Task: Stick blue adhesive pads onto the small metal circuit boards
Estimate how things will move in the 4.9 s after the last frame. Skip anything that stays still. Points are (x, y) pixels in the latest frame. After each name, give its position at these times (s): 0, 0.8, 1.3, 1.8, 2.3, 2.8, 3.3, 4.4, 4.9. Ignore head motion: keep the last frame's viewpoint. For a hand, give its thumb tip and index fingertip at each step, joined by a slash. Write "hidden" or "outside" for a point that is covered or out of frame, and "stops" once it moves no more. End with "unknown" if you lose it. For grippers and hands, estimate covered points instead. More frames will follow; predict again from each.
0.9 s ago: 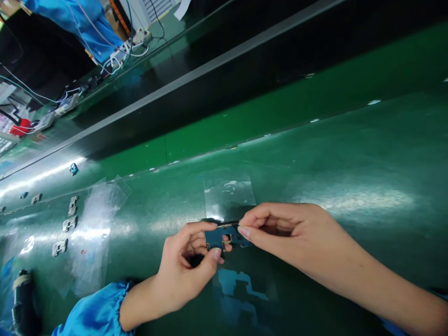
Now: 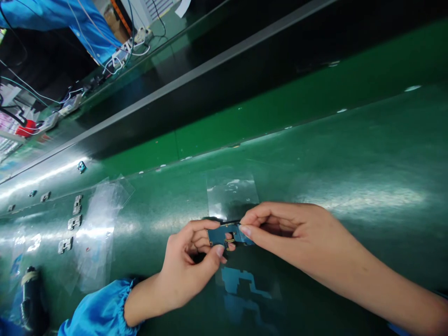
small circuit board with blue pad: (230, 235) (221, 262) (208, 296) (212, 310) (216, 300) (212, 289) (208, 294) (161, 230) (218, 136)
left hand: (224, 248)/(221, 227) (222, 250)/(213, 233) (218, 247)/(215, 243) (215, 249)/(219, 229) (215, 240)/(221, 236) (213, 233)/(219, 239) (217, 235)/(215, 237) (196, 183)/(201, 195) (219, 117)/(202, 114)
right hand: (244, 226)/(242, 234) (235, 231)/(230, 232) (230, 233)/(231, 229) (230, 238)/(230, 233) (231, 237)/(232, 236) (232, 236)/(232, 241) (231, 239)/(230, 236) (238, 237)/(233, 224) unknown

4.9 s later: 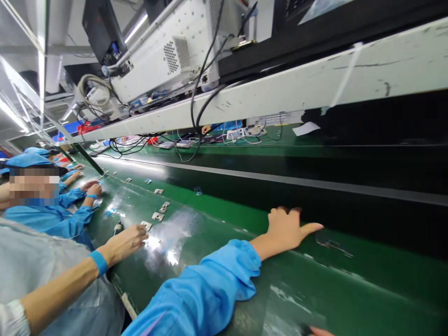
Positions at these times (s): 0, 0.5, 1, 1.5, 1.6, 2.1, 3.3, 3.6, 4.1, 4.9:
small metal circuit board: (165, 207) (198, 230) (267, 277) (292, 321) (291, 320) (295, 327) outside outside outside outside
left hand: (323, 232)/(303, 216) (165, 207)/(160, 204) (255, 273)/(249, 259) (289, 335)/(292, 317) (289, 335)/(292, 317) outside/(296, 317) outside/(293, 333) outside/(292, 332) outside/(289, 329) outside/(290, 327)

